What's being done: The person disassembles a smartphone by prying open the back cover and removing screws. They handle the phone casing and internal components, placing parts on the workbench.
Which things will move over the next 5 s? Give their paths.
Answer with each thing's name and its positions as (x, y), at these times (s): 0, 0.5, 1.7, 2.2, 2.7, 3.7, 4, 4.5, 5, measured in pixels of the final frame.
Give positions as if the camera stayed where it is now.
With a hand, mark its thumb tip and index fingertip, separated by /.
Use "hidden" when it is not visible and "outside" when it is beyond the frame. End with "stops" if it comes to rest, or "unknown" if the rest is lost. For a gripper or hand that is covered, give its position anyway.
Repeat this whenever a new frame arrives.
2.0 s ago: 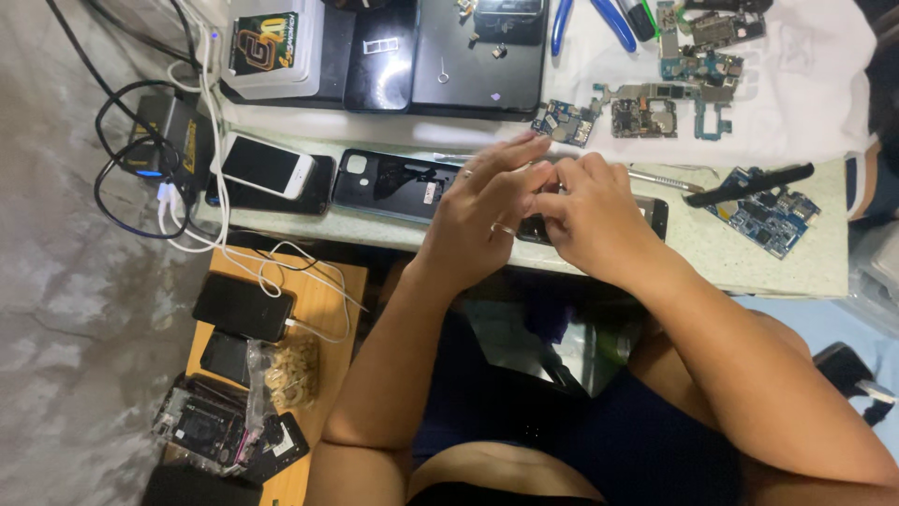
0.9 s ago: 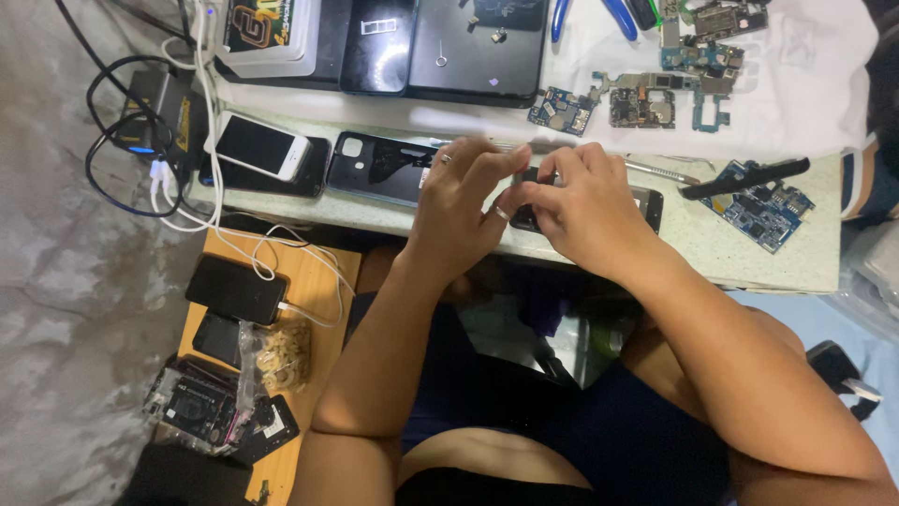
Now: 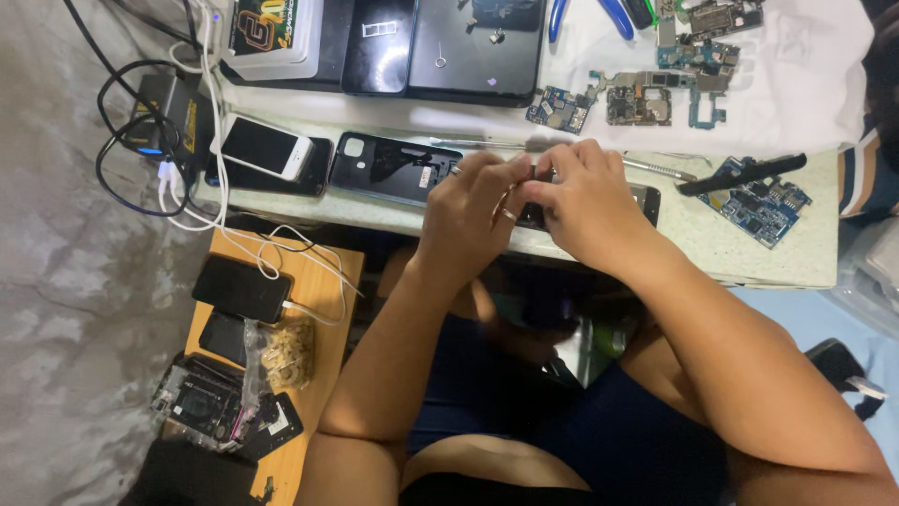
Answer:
red-capped precision screwdriver: (528, 171) (520, 175) (433, 157) (456, 166) (454, 164) (503, 215) (489, 229) (482, 220) (484, 213)
left hand: (525, 185)/(524, 158) (512, 183)/(520, 156) (433, 159)/(394, 144) (457, 170)/(420, 149) (454, 169)/(420, 150) (497, 228)/(481, 201) (487, 242)/(460, 224) (483, 230)/(464, 219) (482, 230)/(466, 220)
right hand: (550, 210)/(527, 202) (549, 211)/(520, 197) (601, 124)/(611, 124) outside (740, 0)/outside (573, 236)/(558, 150) (573, 231)/(555, 151) (574, 233)/(563, 149) (576, 232)/(566, 146)

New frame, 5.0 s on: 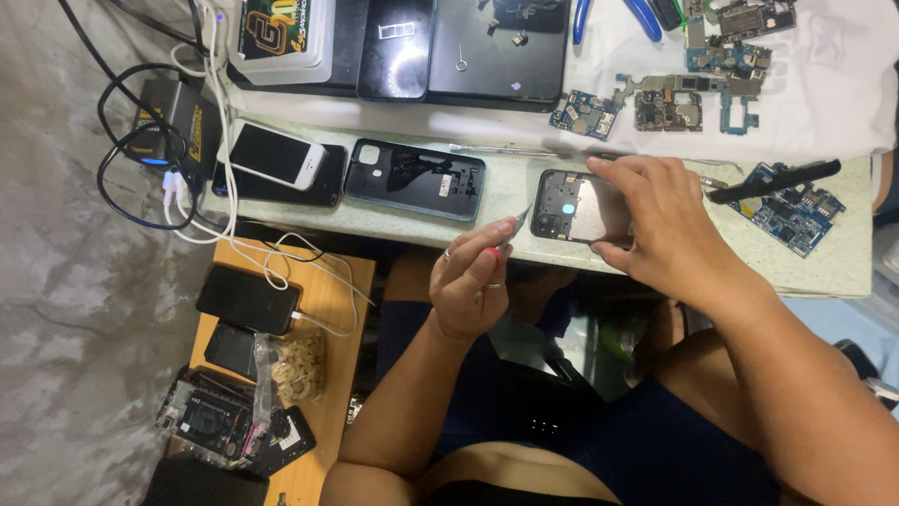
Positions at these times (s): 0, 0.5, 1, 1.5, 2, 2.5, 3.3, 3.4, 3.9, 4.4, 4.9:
red-capped precision screwdriver: (511, 233) (517, 237) (510, 235) (514, 236) (515, 241) (492, 210) (514, 202) (513, 203) (522, 208) (524, 204) (558, 214)
left hand: (506, 250)/(495, 243) (514, 247)/(506, 233) (514, 255)/(516, 249) (508, 250)/(496, 244) (511, 245)/(504, 236) (487, 223)/(454, 210) (509, 215)/(492, 194) (508, 217)/(493, 196) (520, 220)/(495, 208) (520, 215)/(495, 201) (558, 224)/(558, 219)

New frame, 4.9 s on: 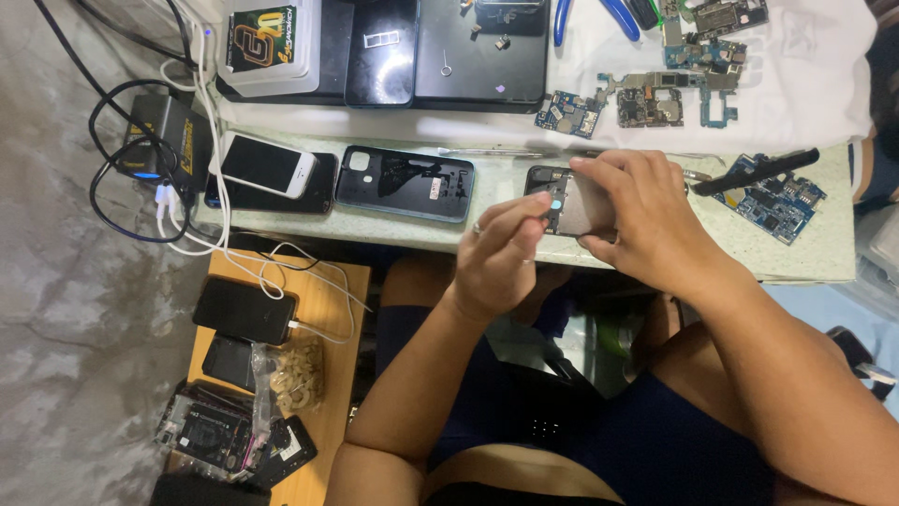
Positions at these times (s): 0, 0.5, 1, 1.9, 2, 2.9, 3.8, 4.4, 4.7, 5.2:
red-capped precision screwdriver: (544, 211) (540, 192) (512, 204) (535, 199) (541, 197) (556, 182) (589, 142) (589, 141) (585, 147) (579, 143)
left hand: (545, 222)/(543, 216) (549, 198)/(533, 192) (514, 209)/(510, 211) (535, 202)/(517, 187) (543, 199)/(529, 194) (556, 187)/(543, 175) (597, 149)/(612, 110) (594, 138)/(606, 113) (592, 143)/(603, 118) (593, 150)/(598, 127)

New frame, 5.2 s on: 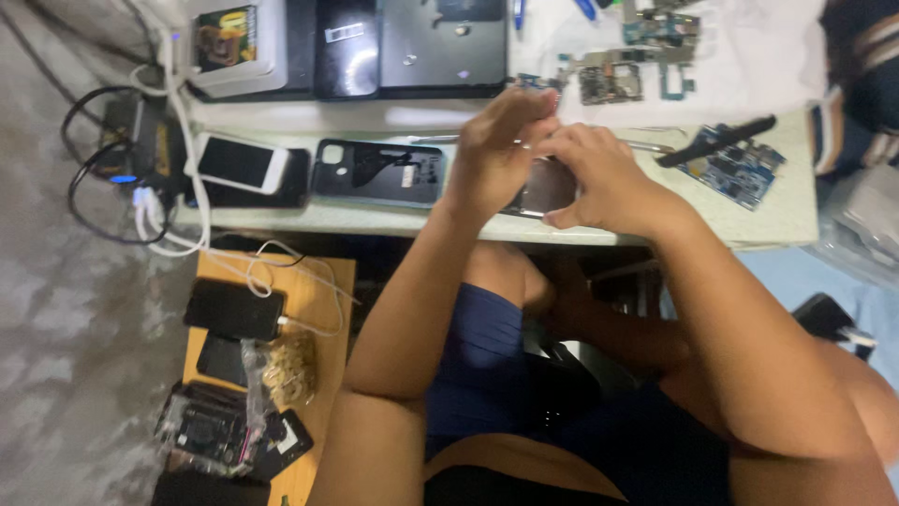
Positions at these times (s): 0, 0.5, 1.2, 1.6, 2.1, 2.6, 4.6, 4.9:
red-capped precision screwdriver: (539, 119) (546, 121) (545, 124) (544, 120) (535, 114) (543, 103) (470, 134) (487, 143)
left hand: (555, 127)/(555, 102) (559, 109)/(558, 87) (567, 113)/(559, 89) (563, 112)/(560, 85) (556, 113)/(544, 87) (540, 122)/(546, 87) (474, 137)/(445, 127) (491, 145)/(469, 132)
right hand: (548, 225)/(538, 154) (554, 227)/(543, 156) (551, 225)/(547, 151) (549, 221)/(543, 147) (551, 219)/(543, 146) (541, 212)/(542, 151) outside (559, 216)/(559, 151)

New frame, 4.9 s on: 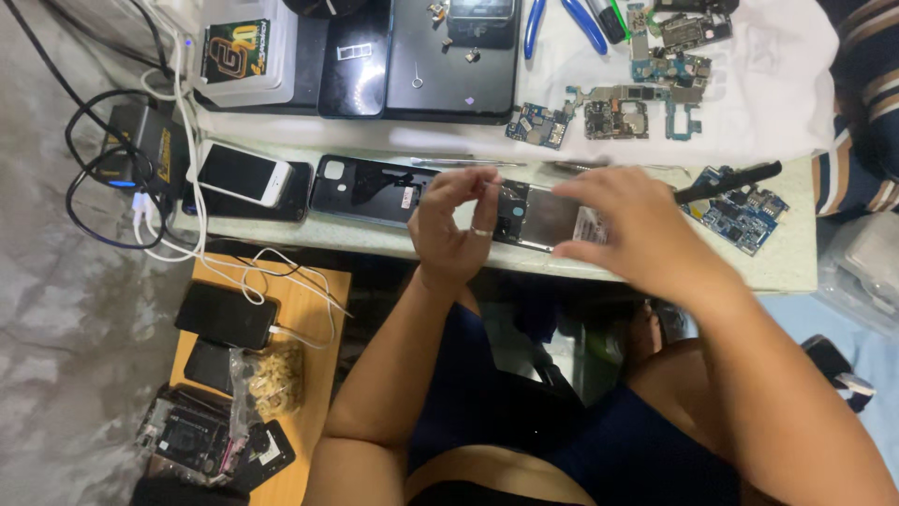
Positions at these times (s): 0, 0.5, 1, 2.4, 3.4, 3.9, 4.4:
red-capped precision screwdriver: (489, 184) (504, 191) (525, 200) (537, 179) (531, 174) (535, 161) (531, 164)
left hand: (493, 185)/(472, 173) (509, 194)/(496, 182) (526, 201)/(526, 181) (531, 188)/(542, 168) (535, 185)/(540, 148) (529, 182)/(535, 140) (544, 180)/(530, 137)
right hand: (558, 257)/(561, 192) (556, 259)/(542, 199) (559, 262)/(530, 204) (560, 261)/(534, 205) (557, 258)/(541, 193) stops

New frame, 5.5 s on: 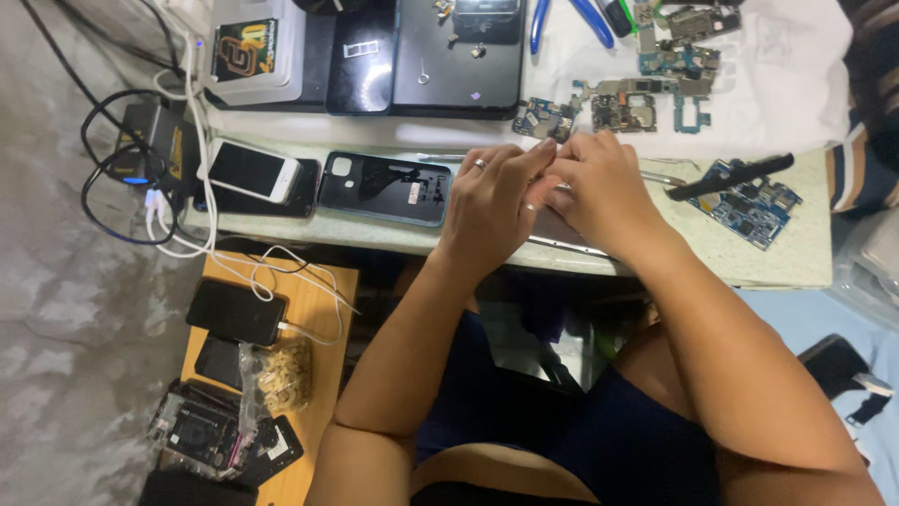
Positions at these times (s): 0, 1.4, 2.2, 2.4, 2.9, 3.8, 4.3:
red-capped precision screwdriver: (545, 163) (527, 156) (467, 173) (468, 197) (454, 188) (482, 190) (530, 176)
left hand: (552, 179)/(548, 142) (538, 175)/(525, 133) (487, 183)/(459, 157) (471, 202)/(423, 184) (471, 196)/(422, 176) (500, 201)/(470, 175) (542, 189)/(545, 148)
right hand: (549, 197)/(543, 175) (561, 189)/(561, 179) (578, 162)/(582, 157) (712, 2)/outside unknown

